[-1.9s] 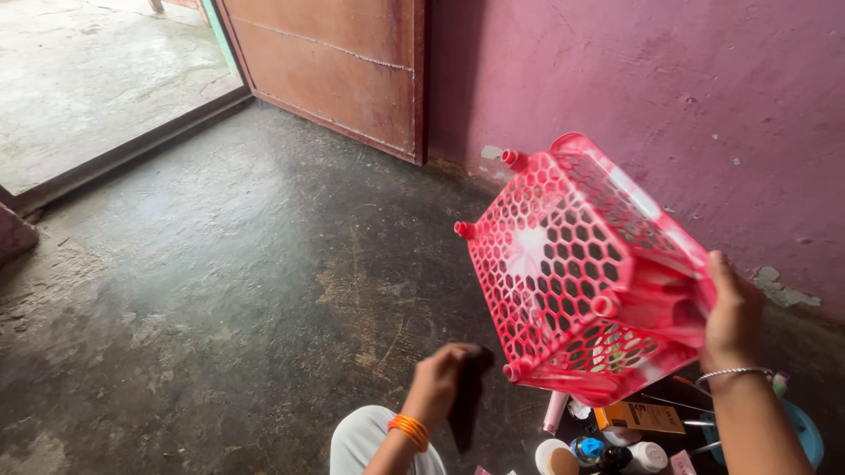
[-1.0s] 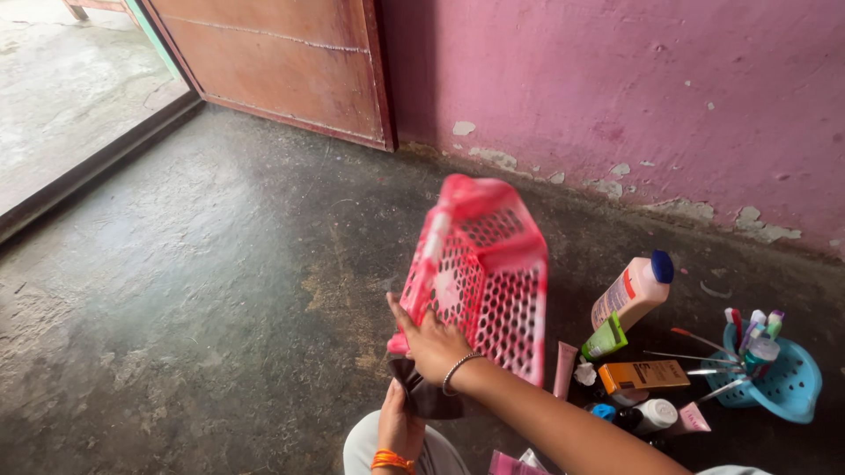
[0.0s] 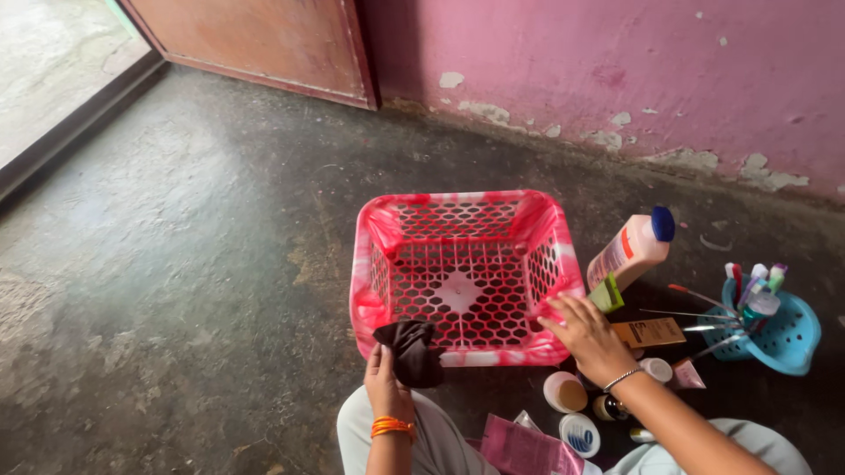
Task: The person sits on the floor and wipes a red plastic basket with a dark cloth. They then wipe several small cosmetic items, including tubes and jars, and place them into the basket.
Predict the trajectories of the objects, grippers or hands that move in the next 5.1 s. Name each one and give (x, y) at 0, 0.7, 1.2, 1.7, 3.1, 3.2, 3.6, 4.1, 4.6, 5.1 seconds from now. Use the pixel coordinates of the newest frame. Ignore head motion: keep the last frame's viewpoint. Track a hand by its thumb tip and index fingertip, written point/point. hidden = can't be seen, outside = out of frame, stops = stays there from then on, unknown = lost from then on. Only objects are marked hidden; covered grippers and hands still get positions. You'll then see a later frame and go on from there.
dark cloth: (412, 351) (476, 339) (481, 340) (474, 378) (556, 432) (592, 474) (581, 448) (565, 434) (575, 431) (489, 413)
pink Pond's tube: (531, 449) (531, 449) (531, 449) (531, 449) (604, 424) (583, 402) outside outside (558, 404) (527, 431)
left hand: (383, 346)/(386, 335) (492, 377)/(495, 379) (473, 350)/(480, 340) (441, 376)/(447, 354) (555, 460)/(560, 430) outside outside/(618, 447) (624, 471)/(613, 419) outside/(594, 431) (500, 409)/(502, 404)
right hand: (576, 333)/(540, 313) (558, 360)/(576, 335) (559, 361)/(572, 335) (614, 436)/(605, 421) (610, 455)/(606, 425) (634, 443)/(610, 428) outside/(625, 466) outside/(617, 461) (619, 430)/(589, 429) outside/(528, 444)

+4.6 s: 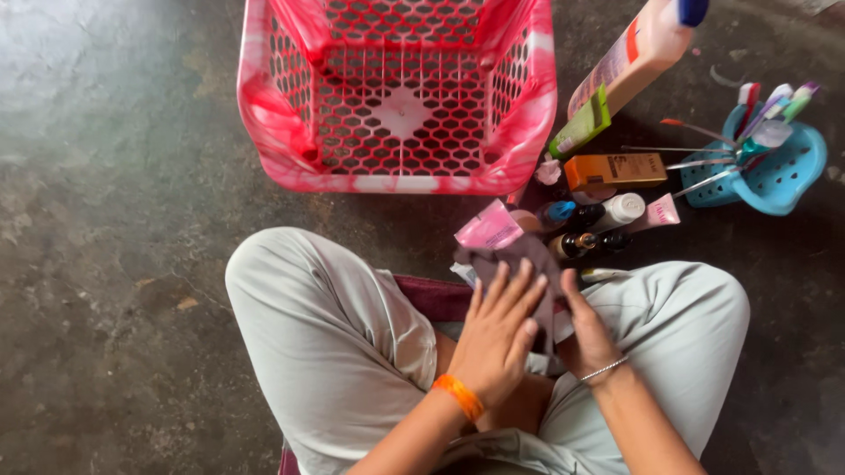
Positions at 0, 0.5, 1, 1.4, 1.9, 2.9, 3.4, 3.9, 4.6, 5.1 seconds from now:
dark cloth: (518, 277) (428, 263) (442, 253) (521, 297) (527, 273) (432, 262) (427, 271) (445, 253) (435, 250) (443, 247)
pink Pond's tube: (504, 251) (465, 283) (489, 292) (485, 267) (499, 259) (554, 232) (473, 259) (520, 254) (511, 258) (522, 242)
left hand: (534, 328)/(539, 277) (439, 258)/(444, 254) (456, 256)/(467, 257) (577, 370)/(573, 304) (555, 334)/(574, 292) (419, 241)/(451, 235) (400, 237)/(420, 236) (420, 236)/(432, 238) (447, 242)/(435, 243) (458, 252)/(435, 233)
right hand: (569, 279)/(537, 280) (478, 335)/(462, 291) (512, 326)/(495, 297) (573, 283)/(524, 282) (606, 292)/(537, 290) (515, 253)/(523, 230) (432, 294)/(448, 276) (515, 261)/(515, 251) (506, 266)/(506, 257) (515, 246)/(517, 239)

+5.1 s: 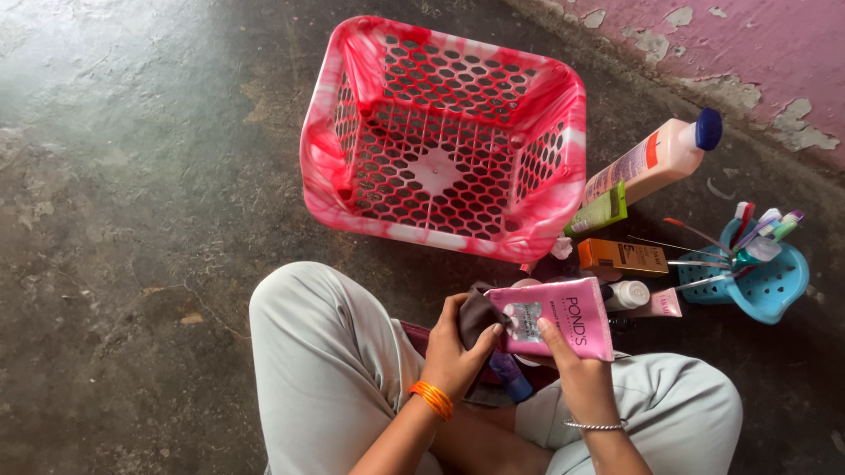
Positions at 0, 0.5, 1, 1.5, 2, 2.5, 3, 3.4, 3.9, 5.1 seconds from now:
dark cloth: (479, 314) (485, 318) (502, 361) (488, 365) (476, 354) (472, 348) (454, 330) (584, 415) (562, 391) (550, 368)
pink Pond's tube: (548, 321) (538, 330) (546, 343) (522, 303) (478, 298) (495, 308) (519, 358) (520, 356) (521, 342) (513, 339)
left hand: (494, 322)/(472, 299) (490, 314)/(480, 302) (524, 390)/(507, 335) (494, 313)/(494, 320) (505, 339)/(505, 326) (471, 299)/(473, 319) (425, 288)/(407, 288) (566, 450)/(599, 407) (535, 412)/(567, 377) (528, 387)/(557, 367)
right hand: (545, 325)/(545, 317) (532, 335)/(535, 324) (541, 350)/(539, 338) (520, 347)/(514, 329) (537, 332)/(515, 303) (496, 349)/(496, 323) (547, 382)/(531, 364) (594, 378)/(537, 364) (595, 376)/(539, 364) (574, 364)/(536, 361)

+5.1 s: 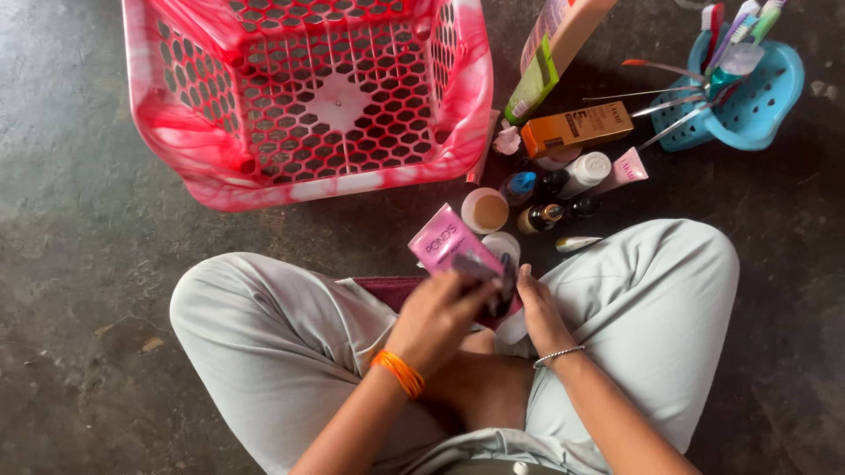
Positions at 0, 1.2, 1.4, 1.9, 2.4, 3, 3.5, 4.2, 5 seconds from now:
dark cloth: (486, 284) (479, 276) (433, 237) (430, 240) (517, 319) (474, 274) (493, 289) (453, 282) (458, 263)
pink Pond's tube: (459, 259) (463, 254) (475, 281) (505, 264) (497, 268) (492, 305) (486, 253) (520, 251) (551, 259)
left hand: (468, 310)/(491, 281) (470, 301)/(493, 275) (426, 262)/(433, 226) (433, 280)/(443, 240) (500, 331)/(516, 317) (462, 293)/(487, 267) (474, 329)/(495, 303) (439, 303)/(453, 282) (440, 294)/(450, 274)
right hand: (525, 266)/(492, 272) (516, 265)/(495, 273) (499, 283)/(483, 280) (532, 271)/(510, 256) (507, 300)/(490, 291) (510, 280)/(477, 294) (545, 254)/(480, 277) (526, 269)/(507, 266) (529, 283)/(524, 273)

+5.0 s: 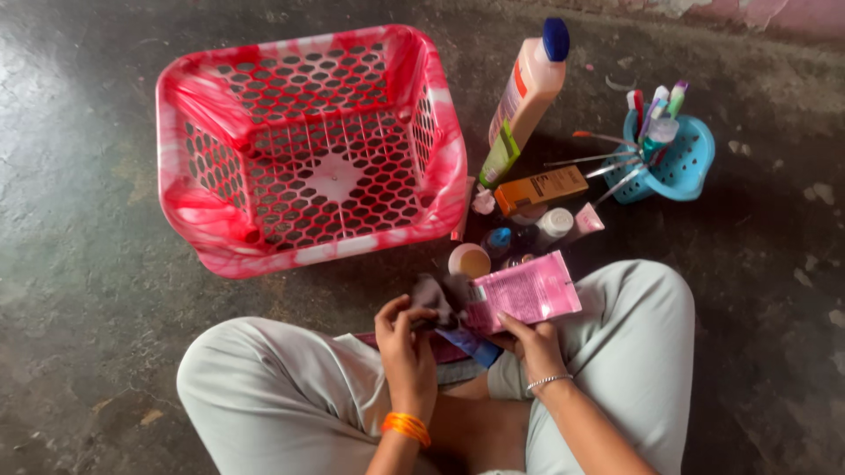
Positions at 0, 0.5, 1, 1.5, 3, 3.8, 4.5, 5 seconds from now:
dark cloth: (440, 301) (444, 301) (447, 330) (450, 336) (388, 307) (414, 323) (417, 321) (427, 315)
pink Pond's tube: (522, 294) (523, 295) (514, 303) (505, 304) (426, 343) (421, 167) (405, 167) (397, 167)
left hand: (426, 330)/(433, 311) (459, 355)/(462, 348) (424, 327)/(436, 321) (414, 310)/(421, 296) (387, 299)/(386, 295) (382, 298)/(386, 293) (385, 297)/(391, 292) (387, 302)/(405, 296)
right hand: (505, 317)/(500, 309) (511, 314)/(508, 305) (501, 318)/(492, 309) (495, 327)/(490, 318) (426, 352)/(411, 315) (417, 168)/(422, 168) (400, 184)/(413, 135) (476, 327)/(492, 280)

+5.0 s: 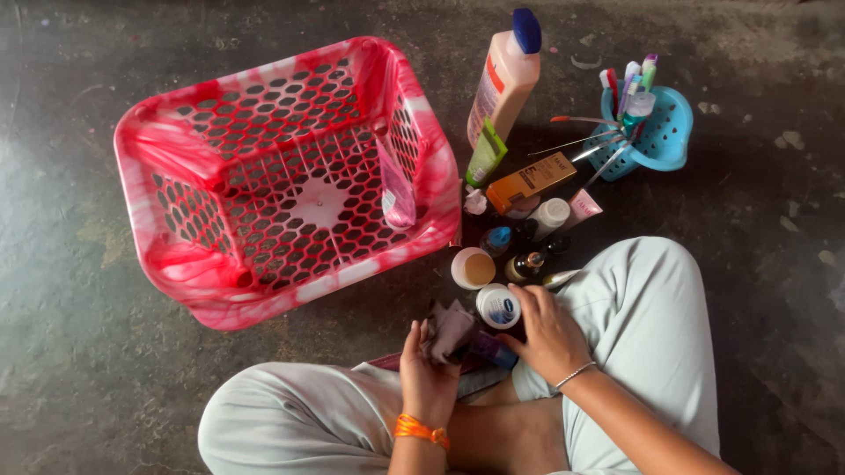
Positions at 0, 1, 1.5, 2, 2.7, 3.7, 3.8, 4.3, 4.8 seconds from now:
dark cloth: (450, 331) (489, 324) (470, 348) (470, 312) (432, 285) (433, 278) (499, 306) (482, 294) (478, 302)
small white jar with blue label: (498, 307) (500, 301) (480, 313) (470, 341) (471, 327) (473, 322) (478, 324) (475, 335) (477, 336)
left hand: (408, 326)/(423, 315) (519, 345)/(516, 316) (456, 341)/(431, 311) (475, 342)/(485, 311) (454, 340)/(459, 298) (446, 316)/(446, 302) (486, 331)/(490, 316) (481, 329)/(483, 305) (482, 330)/(491, 306)
right hand: (504, 336)/(512, 286) (500, 358)/(529, 276) (499, 322)/(501, 290) (491, 364)/(492, 298) (485, 351)/(493, 294) (491, 348)/(498, 292) (485, 345)/(495, 295) (489, 359)/(497, 294) (489, 355)/(498, 293)

